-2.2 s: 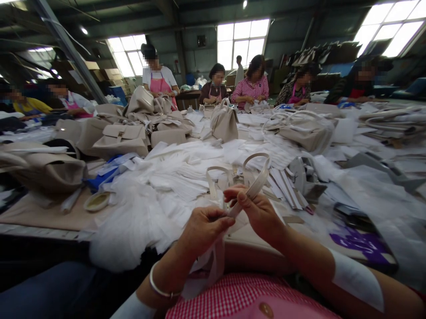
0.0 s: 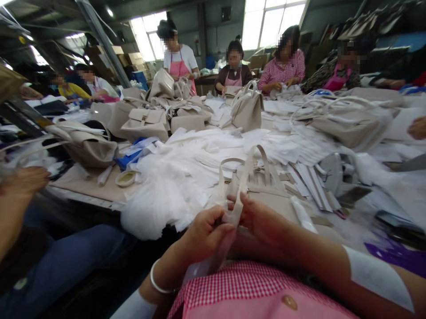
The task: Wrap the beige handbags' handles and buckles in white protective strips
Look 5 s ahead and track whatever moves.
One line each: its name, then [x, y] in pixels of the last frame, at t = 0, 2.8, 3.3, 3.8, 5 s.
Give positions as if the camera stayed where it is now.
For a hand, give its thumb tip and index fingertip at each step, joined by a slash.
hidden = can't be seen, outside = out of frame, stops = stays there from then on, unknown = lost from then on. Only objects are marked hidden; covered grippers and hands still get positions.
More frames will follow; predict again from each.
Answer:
beige handbag with gold zipper: [263, 217] [288, 218] [280, 221] [286, 192] [275, 224]
white protective strip: [216, 244] [248, 196] [230, 196] [248, 180] [226, 199]
left hand: [232, 223]/[225, 229] [254, 187]/[254, 187] unknown
right hand: [237, 192]/[222, 199] [260, 178]/[254, 180] [270, 163]/[264, 163] [249, 186]/[245, 183] [253, 161]/[247, 169]

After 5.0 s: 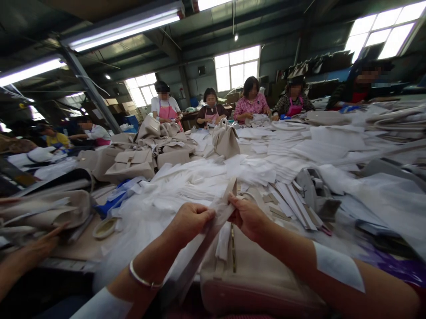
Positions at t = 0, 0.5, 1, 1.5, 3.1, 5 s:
beige handbag with gold zipper: [253, 261] [258, 266] [258, 266] [256, 262] [257, 256] [257, 236]
white protective strip: [203, 239] [211, 240] [211, 239] [210, 234] [216, 230] [238, 214]
left hand: [217, 210]/[211, 223] [225, 215]/[218, 226] [228, 209]/[222, 220] [224, 206]/[218, 218] [236, 202]/[235, 206] [240, 205]/[241, 205]
right hand: [226, 194]/[223, 202] [234, 190]/[234, 192] [239, 191]/[235, 193] [246, 198]/[245, 207] [241, 206]/[237, 207] [256, 209]/[257, 205]

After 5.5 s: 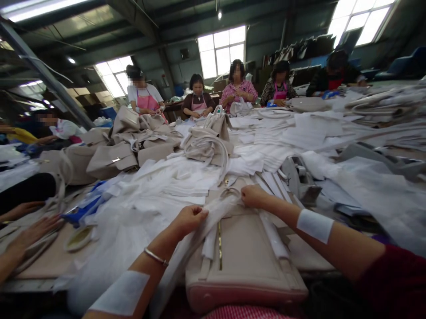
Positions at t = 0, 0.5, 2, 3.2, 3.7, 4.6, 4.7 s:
beige handbag with gold zipper: [243, 253] [243, 252] [229, 289] [238, 275] [238, 287] [244, 276] [243, 272]
white protective strip: [206, 222] [214, 218] [187, 239] [216, 243] [210, 231] [227, 230] [226, 213]
left hand: [209, 212]/[206, 220] [219, 218]/[211, 220] [190, 145]/[189, 141] [208, 193]/[212, 188] [195, 188]/[204, 191] [227, 194]/[235, 197] [235, 213]/[240, 219]
right hand: [242, 195]/[243, 198] [221, 202]/[223, 203] [188, 260]/[190, 247] [213, 220]/[215, 219] [213, 229]/[210, 234] [222, 191]/[222, 190] [224, 183]/[222, 187]

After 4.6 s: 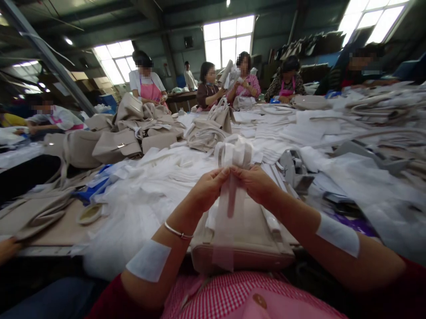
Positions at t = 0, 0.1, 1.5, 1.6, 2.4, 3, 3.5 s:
white protective strip: [230, 199] [230, 187] [228, 189] [226, 195] [228, 201] [224, 200] [234, 196]
left hand: [232, 170]/[238, 175] [237, 186]/[241, 194] [244, 186]/[243, 193] [244, 192]/[244, 198] [242, 188]/[242, 193] [241, 188]/[241, 192] [238, 192]/[238, 198]
right hand: [228, 167]/[226, 169] [229, 161]/[227, 166] [236, 167]/[232, 186] [234, 160]/[230, 178] [235, 156]/[234, 173] [231, 163]/[233, 179] [235, 162]/[235, 163]

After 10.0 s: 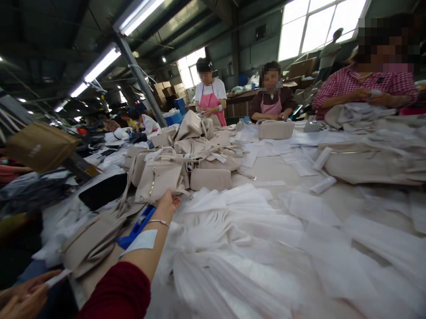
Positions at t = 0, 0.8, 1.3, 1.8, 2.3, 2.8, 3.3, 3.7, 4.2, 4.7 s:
beige handbag with gold zipper: hidden [158, 188] hidden outside hidden hidden hidden outside outside hidden

